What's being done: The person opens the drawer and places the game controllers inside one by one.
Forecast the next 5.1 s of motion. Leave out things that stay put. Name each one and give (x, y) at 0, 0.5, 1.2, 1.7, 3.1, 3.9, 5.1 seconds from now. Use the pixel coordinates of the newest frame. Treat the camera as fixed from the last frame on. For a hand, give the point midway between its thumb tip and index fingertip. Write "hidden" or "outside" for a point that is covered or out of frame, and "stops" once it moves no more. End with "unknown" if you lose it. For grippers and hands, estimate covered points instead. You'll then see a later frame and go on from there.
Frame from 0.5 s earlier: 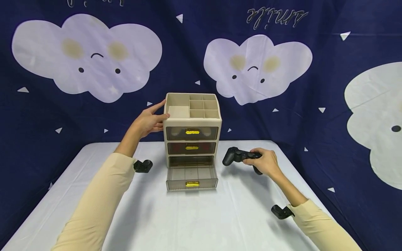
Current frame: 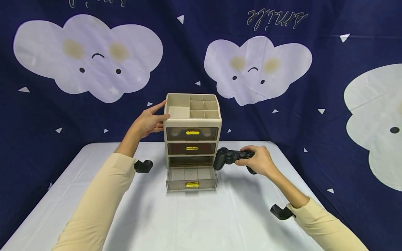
black game controller: (234, 156) (220, 157) (202, 159) (193, 161) (189, 168) (187, 170) (188, 172)
right hand: (239, 157) (225, 158) (206, 160) (198, 161) (194, 169) (194, 171) (194, 173)

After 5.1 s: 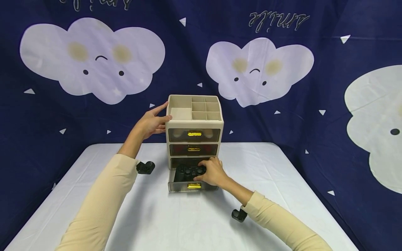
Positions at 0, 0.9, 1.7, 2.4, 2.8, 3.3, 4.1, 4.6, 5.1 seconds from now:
clear drawer with gold handle: (193, 182) (193, 182) (194, 181) (194, 177) (193, 174) (193, 169) (194, 166) stops
right hand: (196, 174) (208, 171) (214, 175) (213, 171) (214, 166) (214, 162) stops

